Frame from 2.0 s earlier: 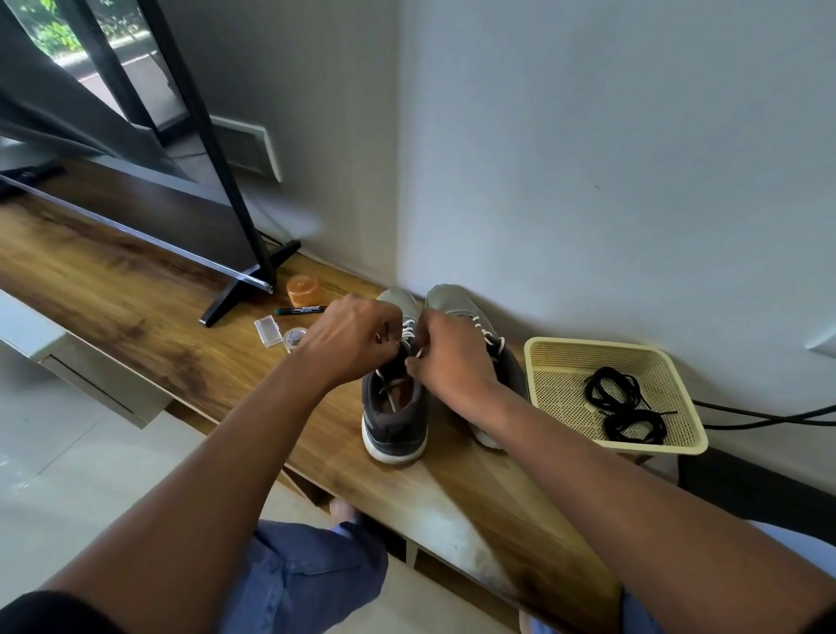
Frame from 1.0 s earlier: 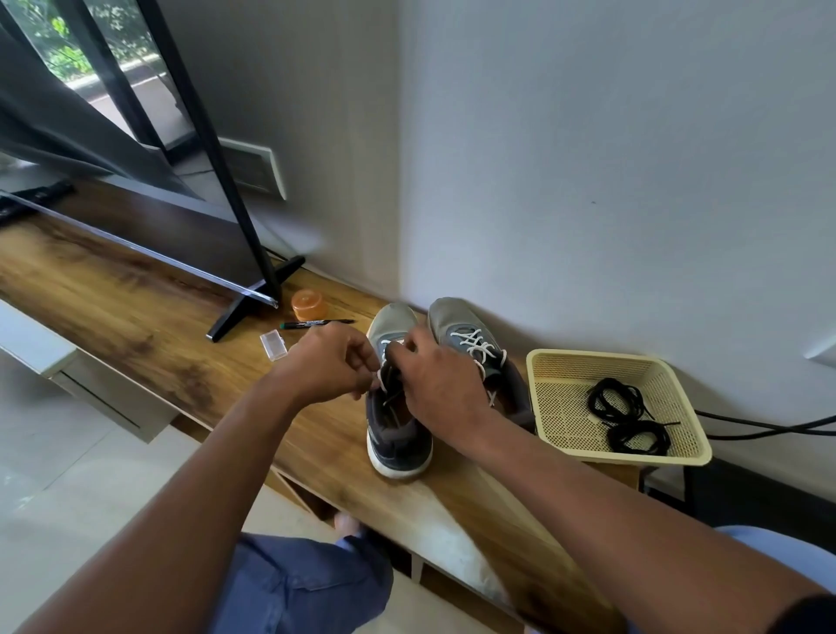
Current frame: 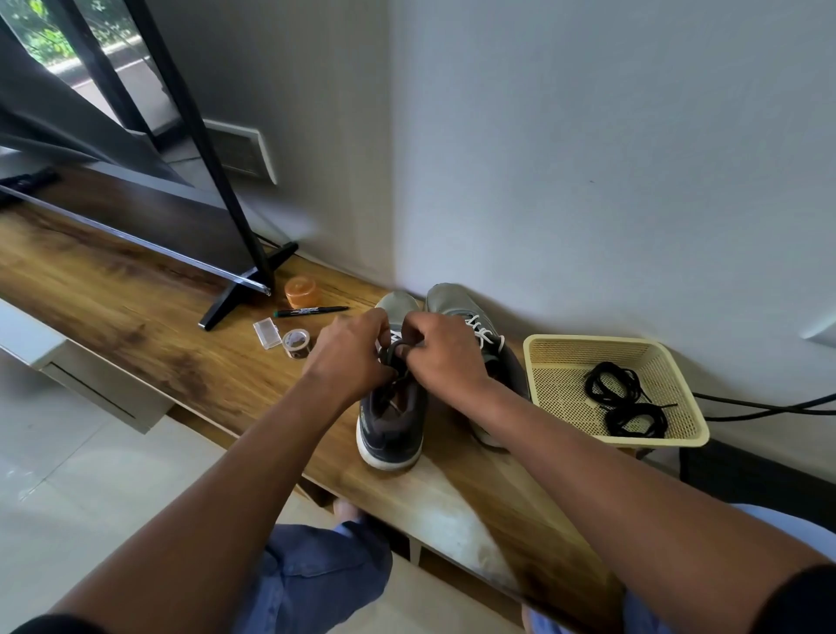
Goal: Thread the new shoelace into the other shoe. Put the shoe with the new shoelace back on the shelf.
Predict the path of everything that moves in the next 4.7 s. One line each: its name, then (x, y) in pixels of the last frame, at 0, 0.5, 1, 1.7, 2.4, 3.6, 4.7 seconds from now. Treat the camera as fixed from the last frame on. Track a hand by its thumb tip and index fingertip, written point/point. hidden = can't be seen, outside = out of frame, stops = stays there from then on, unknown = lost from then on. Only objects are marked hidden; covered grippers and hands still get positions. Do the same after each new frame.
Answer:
gray sneaker with white laces: (391, 392) (390, 392) (388, 391) (385, 392) (382, 381) (394, 374) (415, 407)
gray sneaker with white laces: (483, 342) (483, 342) (483, 342) (483, 342) (483, 342) (487, 365) (504, 408)
left hand: (391, 372)/(383, 345) (374, 389)/(379, 354) (369, 373)/(369, 366) (376, 363)/(366, 351) (367, 352)/(371, 352) (383, 423)/(384, 401) (426, 466)/(427, 463)
right hand: (404, 350)/(411, 346) (403, 350)/(390, 340) (393, 357)/(386, 348) (394, 367)/(392, 345) (401, 360)/(409, 350) (499, 415)/(488, 411) (485, 491)/(475, 482)

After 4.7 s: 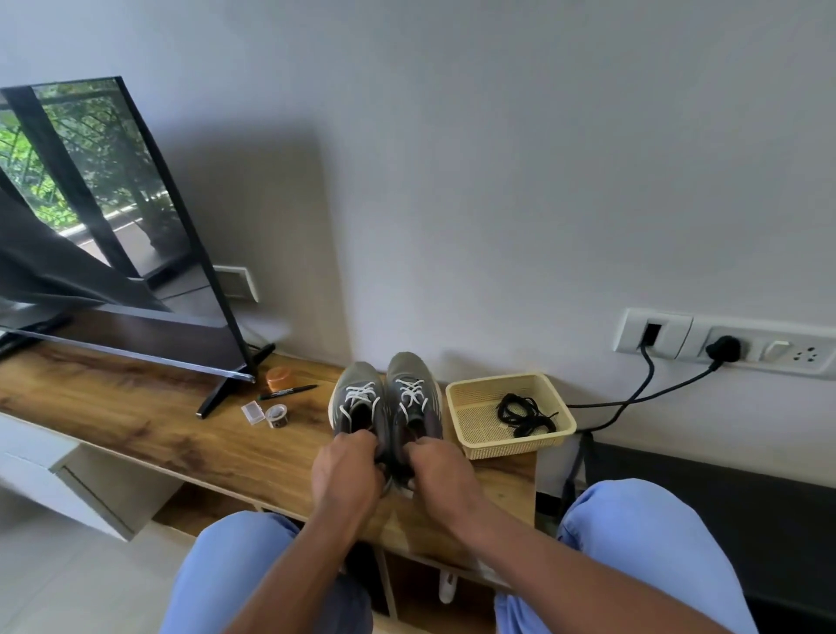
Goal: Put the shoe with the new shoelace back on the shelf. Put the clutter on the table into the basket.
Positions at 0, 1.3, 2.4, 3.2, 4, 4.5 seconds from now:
gray sneaker with white laces: (359, 412) (721, 442) (695, 499) (757, 506) stops
gray sneaker with white laces: (414, 403) outside (772, 528) outside stops
left hand: (375, 461)/(375, 459) outside (815, 597)/(804, 587) (592, 411)/(587, 386) (426, 415)/(432, 400) (404, 384)/(394, 369)
right hand: (416, 471)/(410, 468) outside outside (610, 423)/(597, 409) (438, 406)/(431, 398) (419, 387)/(416, 376)

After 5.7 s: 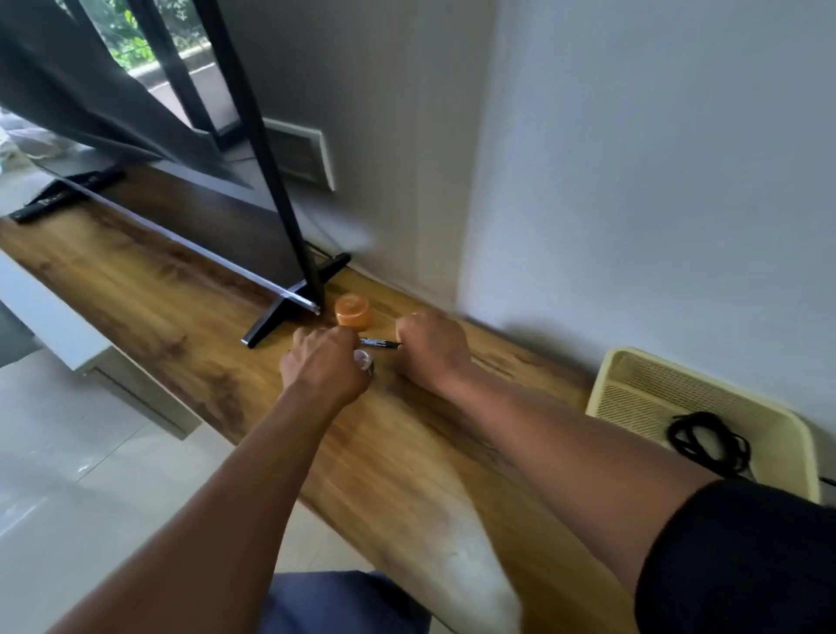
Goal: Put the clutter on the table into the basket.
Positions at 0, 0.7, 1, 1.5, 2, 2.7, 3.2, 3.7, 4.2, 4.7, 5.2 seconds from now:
black marker pen: (381, 344) (677, 408) (713, 418) (654, 435) (653, 436) (671, 432) stops
small clear round jar: (362, 361) (629, 379) (690, 411) (691, 418) (669, 431) (681, 449) stops
small orange jar: (353, 311) (353, 311) (353, 311) (353, 311) (353, 311) (353, 311) (353, 311) (350, 315) (426, 306) (744, 386) (739, 455)
small clear plastic box: (343, 357) (343, 357) (343, 357) (343, 357) (343, 357) (343, 357) (343, 357) (325, 349) (395, 317) (637, 352) (694, 388)
left hand: (362, 354)/(358, 347) (620, 383)/(622, 349) (688, 409)/(672, 387) (674, 407)/(665, 392) (652, 419)/(636, 398) (611, 398)/(610, 350) (335, 343)/(322, 343) (329, 349)/(318, 353) (396, 327)/(401, 314) (655, 386)/(644, 346) (684, 394)/(669, 380)
right hand: (409, 342)/(405, 347) (711, 353)/(722, 349) (747, 379)/(743, 379) (685, 402)/(684, 398) (667, 410)/(678, 415) (672, 353)/(678, 367) (407, 334)/(419, 298) (346, 326)/(360, 295) (407, 323)/(418, 290) (695, 386)/(711, 348) (721, 463)/(739, 442)

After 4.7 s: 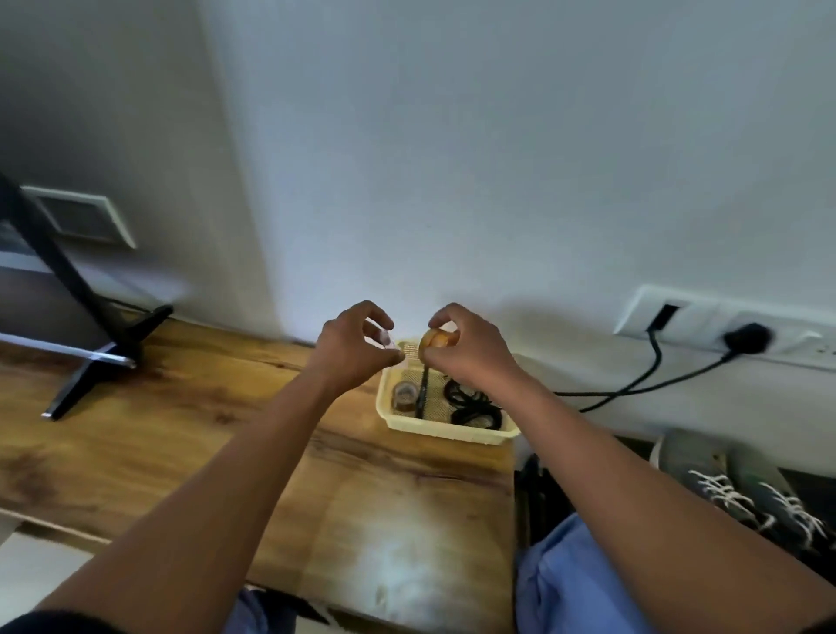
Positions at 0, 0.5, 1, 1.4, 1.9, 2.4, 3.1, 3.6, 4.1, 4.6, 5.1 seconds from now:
small clear round jar: (405, 396) (405, 396) (405, 396) (405, 396) (405, 396) (405, 396) (405, 396) (424, 397) (424, 395) (419, 399) (417, 397)
small orange jar: (438, 344) (462, 391) (456, 398) (456, 402) (451, 401) (461, 406) (449, 409) stops
small clear plastic box: (383, 337) (439, 356) hidden hidden hidden hidden hidden hidden hidden hidden hidden
left hand: (401, 357)/(390, 333) (437, 363)/(425, 355) (435, 364)/(421, 352) (434, 371)/(419, 357) (442, 378)/(418, 376) (427, 385)/(419, 372) (426, 385)/(414, 372) (417, 388)/(411, 380) (416, 385)/(409, 376) (413, 379)/(416, 359) (422, 387)/(412, 378)
right hand: (422, 352)/(430, 327) (460, 400)/(471, 385) (458, 420)/(467, 400) (456, 420)/(462, 395) (436, 421)/(458, 394) (452, 391)/(465, 384) (440, 385)/(441, 378) (437, 380)/(430, 383) (435, 378)/(445, 375) (451, 376)/(442, 372) (446, 382)/(434, 385)

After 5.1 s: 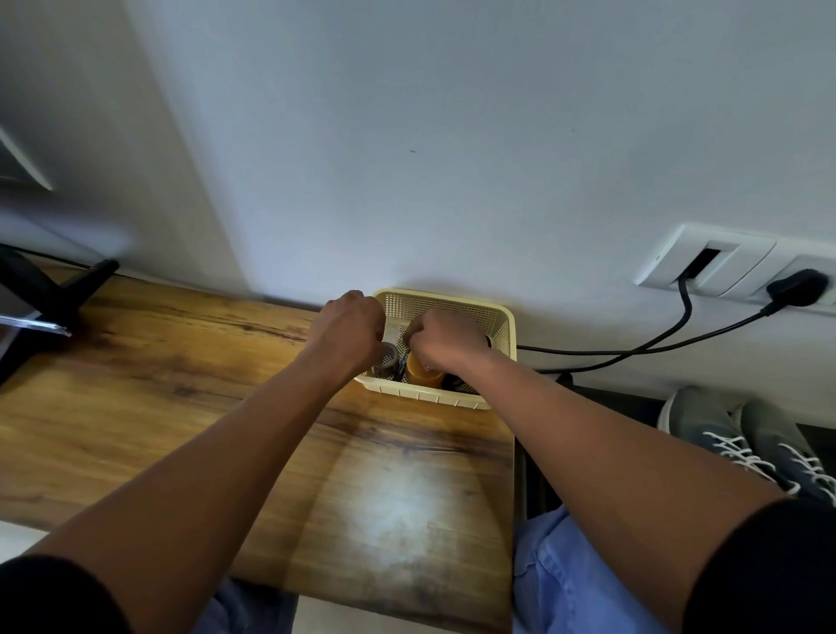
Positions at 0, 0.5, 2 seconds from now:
right hand: (419, 340)/(406, 344) (409, 343)/(412, 350) (401, 330)/(422, 330)

